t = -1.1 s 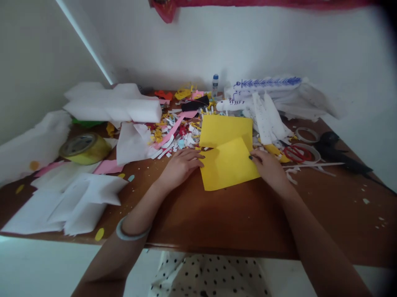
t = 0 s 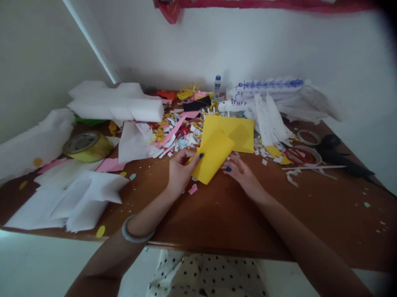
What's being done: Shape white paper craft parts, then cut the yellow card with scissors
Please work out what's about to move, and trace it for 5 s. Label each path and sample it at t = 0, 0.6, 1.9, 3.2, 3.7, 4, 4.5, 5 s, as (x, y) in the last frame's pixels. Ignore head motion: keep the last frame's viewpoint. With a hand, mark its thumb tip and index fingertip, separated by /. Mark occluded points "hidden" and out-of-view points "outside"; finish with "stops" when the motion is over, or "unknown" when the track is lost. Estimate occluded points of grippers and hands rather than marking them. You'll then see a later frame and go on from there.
folded yellow card: (213, 157) (224, 175) (225, 176) (221, 171) (224, 169) (211, 154) (203, 155) (194, 148)
red-handled scissors: (297, 155) (297, 155) (297, 155) (297, 155) (297, 155) (297, 155) (296, 155) (334, 138)
left hand: (201, 156)/(196, 160) (215, 169)/(216, 172) (212, 169)/(212, 176) (207, 164)/(204, 175) (214, 170)/(210, 179) (205, 158)/(200, 166) (194, 151)/(184, 159) (181, 142)/(176, 149)
right hand: (228, 167)/(225, 155) (227, 168)/(231, 154) (228, 169)/(231, 161) (235, 161)/(237, 171) (240, 159)/(237, 167) (319, 150)/(311, 145) (296, 157)/(298, 156) (324, 145)/(329, 141)

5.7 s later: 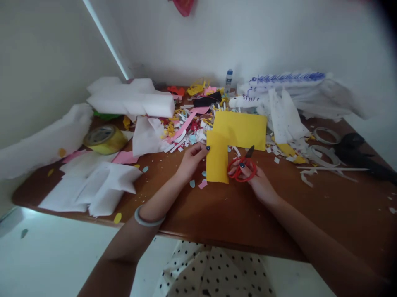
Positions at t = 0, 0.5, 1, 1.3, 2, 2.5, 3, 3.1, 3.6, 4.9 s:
folded yellow card: (217, 158) (218, 160) (220, 161) (222, 162) (228, 149) (238, 145) (220, 142) (211, 135) (204, 134) (220, 139)
red-handled scissors: (244, 166) (244, 167) (268, 154) (253, 168) (270, 160) (277, 157) (266, 163) (271, 162) (240, 179) (239, 182)
left hand: (211, 149)/(204, 156) (214, 149)/(214, 155) (219, 158)/(218, 154) (223, 161)/(215, 161) (208, 146)/(202, 148) (217, 159)/(215, 163) (213, 150)/(209, 167) (209, 147)/(206, 162) (211, 149)/(210, 159) (223, 162)/(220, 172)
right hand: (242, 164)/(237, 166) (241, 165)/(236, 167) (263, 152)/(258, 153) (250, 165)/(239, 161) (255, 158)/(258, 148) (262, 152)/(264, 146) (258, 154)/(255, 153) (260, 155)/(259, 152) (236, 179)/(223, 173) (235, 176)/(220, 183)

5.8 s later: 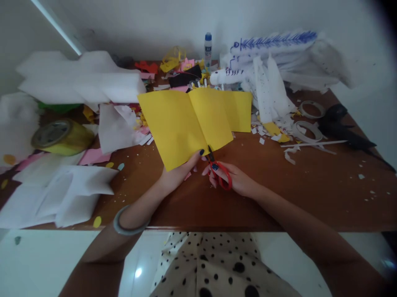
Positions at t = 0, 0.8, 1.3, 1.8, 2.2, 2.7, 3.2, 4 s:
folded yellow card: (192, 125) (195, 125) (197, 125) (200, 128) (201, 130) (203, 128) hidden hidden
red-handled scissors: (217, 170) (219, 170) (219, 168) (221, 161) (222, 160) (224, 159) (226, 163) (227, 164)
right hand: (213, 165)/(204, 176) (212, 167)/(204, 175) (214, 165)/(210, 173) (220, 163)/(222, 162) (222, 162)/(226, 161) (222, 161)/(227, 161) (220, 162)/(218, 170) (221, 160)/(217, 171)

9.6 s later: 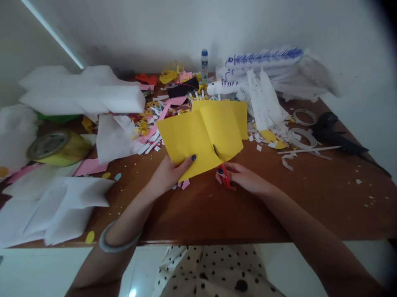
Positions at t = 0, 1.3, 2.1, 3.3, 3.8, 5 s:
folded yellow card: hidden (209, 138) (207, 140) hidden (201, 145) hidden
right hand: (218, 170)/(221, 181) (216, 168)/(223, 183) (215, 169)/(224, 182) (216, 167)/(227, 179) (216, 169)/(219, 178) (218, 164)/(222, 170)

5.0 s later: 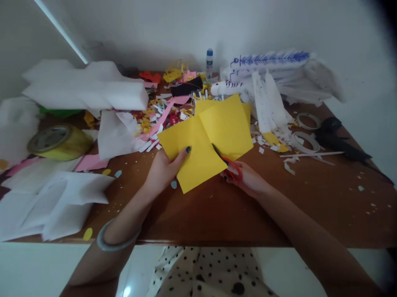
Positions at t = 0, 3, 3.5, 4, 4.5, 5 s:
right hand: (221, 165)/(224, 172) (231, 167)/(223, 183) (227, 163)/(226, 183) (224, 165)/(218, 176) (224, 165)/(215, 172) (222, 164)/(213, 169)

